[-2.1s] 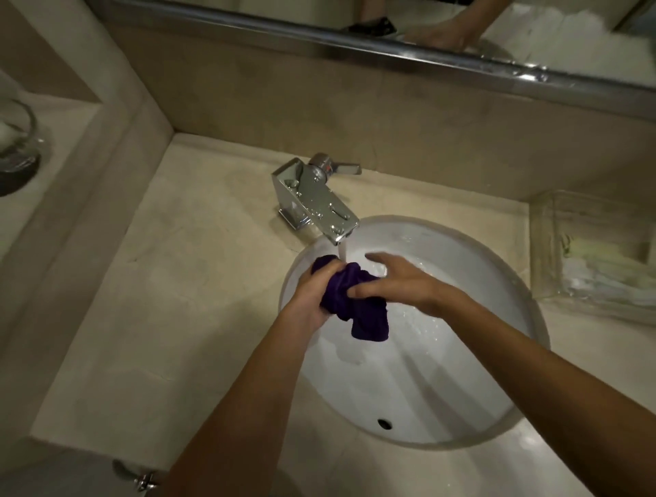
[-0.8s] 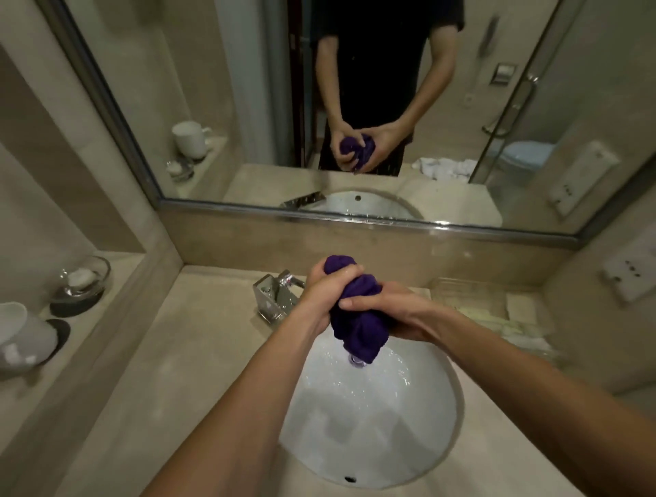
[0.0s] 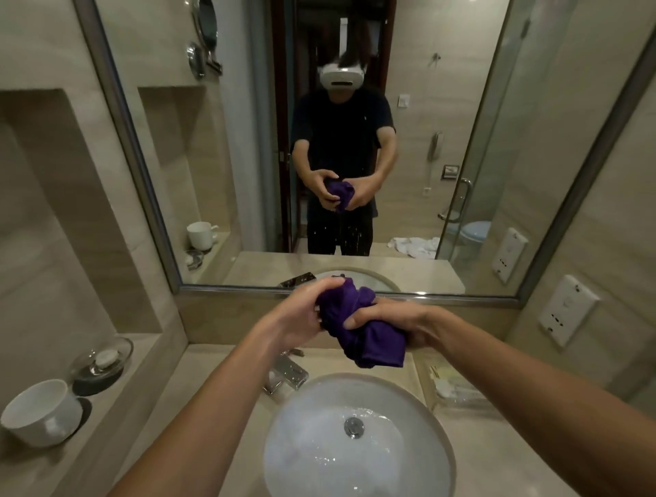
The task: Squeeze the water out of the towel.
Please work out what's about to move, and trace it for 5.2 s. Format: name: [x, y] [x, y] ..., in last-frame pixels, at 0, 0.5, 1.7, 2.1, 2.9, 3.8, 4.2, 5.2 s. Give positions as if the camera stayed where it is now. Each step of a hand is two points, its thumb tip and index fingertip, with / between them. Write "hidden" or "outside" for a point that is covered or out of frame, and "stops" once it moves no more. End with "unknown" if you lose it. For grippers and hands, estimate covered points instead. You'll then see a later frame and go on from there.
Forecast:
purple towel: [359, 323] [358, 309] [361, 294] [352, 306] [367, 313] [344, 321] [355, 311] [356, 327]
left hand: [345, 281]/[351, 291] [358, 278]/[350, 274] [348, 253]/[350, 248] [352, 271]/[340, 269] [359, 276]/[356, 288] [342, 293]/[333, 295] [366, 273]/[346, 287] [362, 303]/[354, 306]
right hand: [343, 331]/[341, 328] [339, 311]/[341, 313] [346, 306]/[345, 308] [335, 326]/[342, 311] [357, 331]/[359, 327] [339, 348]/[344, 341] [339, 340]/[350, 325] [350, 358]/[361, 352]

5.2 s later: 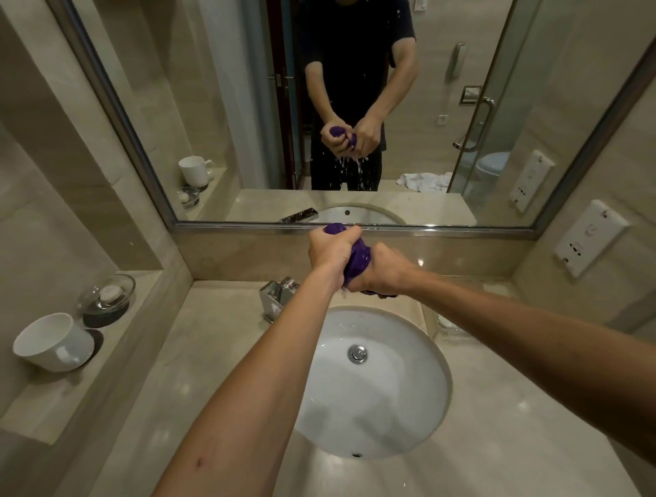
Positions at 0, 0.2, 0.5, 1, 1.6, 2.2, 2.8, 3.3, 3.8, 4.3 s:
purple towel: [356, 258] [353, 257] [361, 236] [346, 236] [352, 247] [350, 245] [343, 253] [357, 245] [354, 256] [355, 261]
left hand: [363, 233]/[353, 236] [355, 230]/[346, 234] [363, 201]/[360, 211] [351, 210]/[343, 209] [356, 211]/[347, 224] [358, 215]/[348, 218] [341, 234]/[337, 232] [341, 217]/[345, 221] [354, 234]/[343, 235] [351, 235]/[339, 240]
right hand: [350, 290]/[361, 283] [340, 290]/[351, 281] [352, 261]/[358, 260] [342, 271]/[353, 257] [337, 281]/[349, 265] [337, 275]/[344, 268] [339, 285]/[350, 223] [359, 276]/[360, 270] [355, 291]/[361, 281] [349, 294]/[354, 255]

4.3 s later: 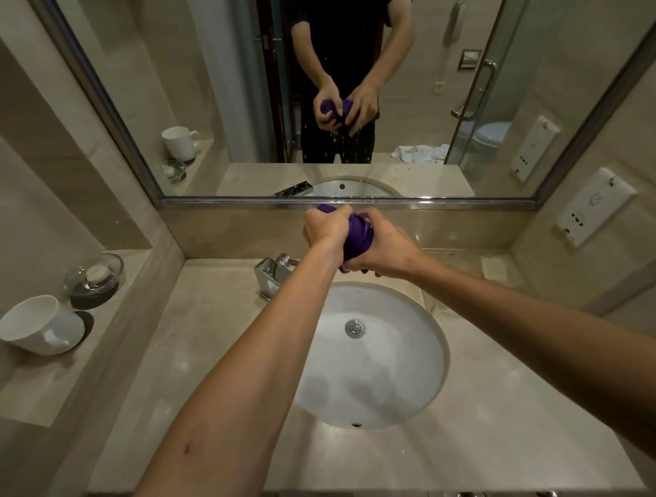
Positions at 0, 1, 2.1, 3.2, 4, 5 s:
purple towel: [355, 235] [339, 236] [357, 218] [345, 206] [387, 186] [341, 209]
left hand: [350, 207]/[337, 212] [336, 210]/[333, 211] [369, 179]/[354, 189] [345, 172]/[336, 179] [386, 145]/[384, 154] [334, 183]/[332, 188]
right hand: [348, 268]/[353, 228] [342, 267]/[346, 261] [331, 240]/[346, 243] [331, 240]/[345, 226] [377, 217]/[372, 223] [327, 246]/[336, 237]

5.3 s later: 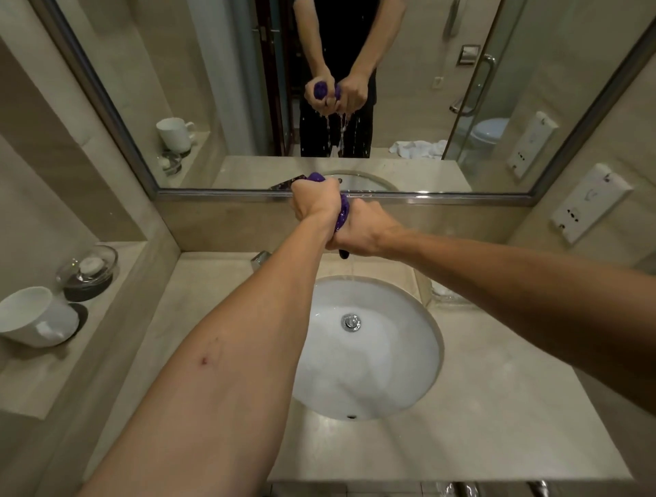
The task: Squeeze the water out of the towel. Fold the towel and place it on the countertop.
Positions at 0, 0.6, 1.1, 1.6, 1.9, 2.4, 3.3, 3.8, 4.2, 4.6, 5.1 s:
purple towel: [340, 212] [355, 236] [384, 241] [441, 207] [451, 190] [445, 189] [589, 131] [596, 136] [603, 122] [574, 171] [527, 189]
left hand: [333, 185]/[331, 190] [349, 208]/[348, 213] [377, 205]/[369, 207] [446, 166]/[440, 172] [469, 159]/[432, 141] [449, 140]/[413, 141] [564, 71]/[576, 64] [592, 70]/[605, 69] [634, 13]/[635, 12] outside outside
right hand: [324, 242]/[336, 237] [339, 266]/[355, 268] [369, 271]/[392, 269] [427, 251]/[437, 237] [442, 217]/[454, 170] [454, 171]/[453, 153] [653, 53]/[618, 49] outside outside outside outside

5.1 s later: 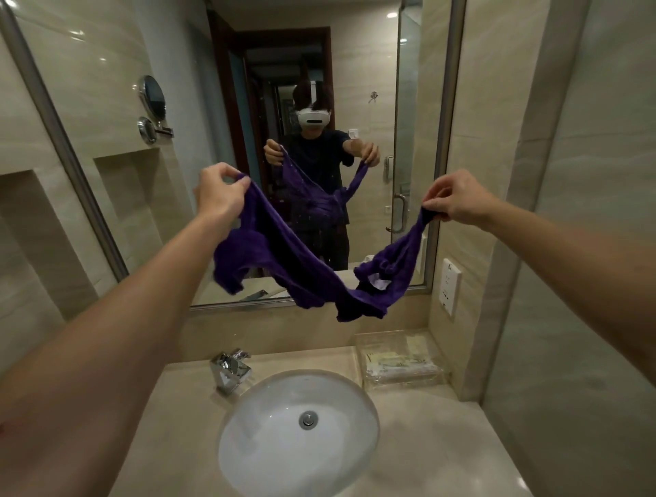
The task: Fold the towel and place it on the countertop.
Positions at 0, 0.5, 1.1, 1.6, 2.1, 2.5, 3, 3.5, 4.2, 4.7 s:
purple towel: [320, 279] [316, 289] [331, 312] [351, 301] [361, 296] [351, 316] [369, 297] [380, 287] [388, 239] [396, 252]
left hand: [248, 176]/[246, 173] [288, 185]/[288, 183] [328, 172]/[325, 172] [341, 292]/[339, 276] [293, 263]/[294, 261] [287, 214]/[287, 214] [282, 192]/[286, 193] [298, 172]/[300, 180] [293, 118]/[299, 130] [312, 126]/[317, 136]
right hand: [423, 205]/[422, 207] [381, 222]/[382, 219] [345, 186]/[342, 181] [351, 172]/[350, 164] [410, 180]/[408, 174] [421, 179]/[422, 186] [442, 162]/[443, 167] [458, 158]/[462, 162] [465, 111]/[470, 114] [473, 123]/[482, 124]

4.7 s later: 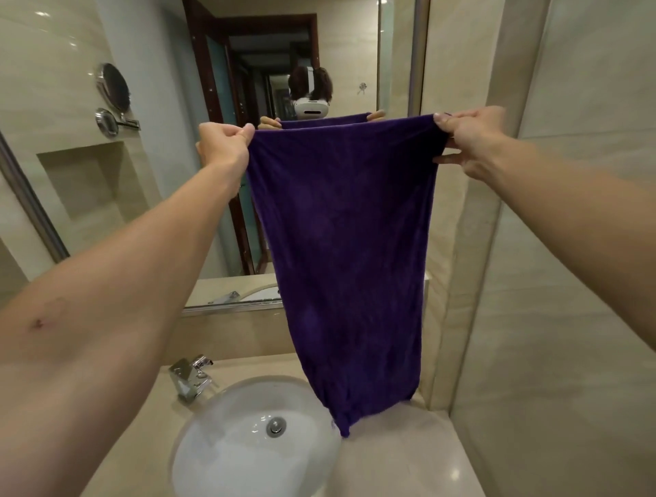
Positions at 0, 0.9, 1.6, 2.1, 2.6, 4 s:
purple towel: [346, 261] [374, 277] outside outside outside outside
left hand: [250, 123]/[254, 134] [273, 150]/[282, 165] [278, 400]/[278, 413] outside outside [339, 412]/[345, 417]
right hand: [430, 120]/[441, 122] [479, 144]/[481, 151] [605, 376]/[619, 385] outside [500, 465]/[505, 475] [425, 401]/[427, 407]

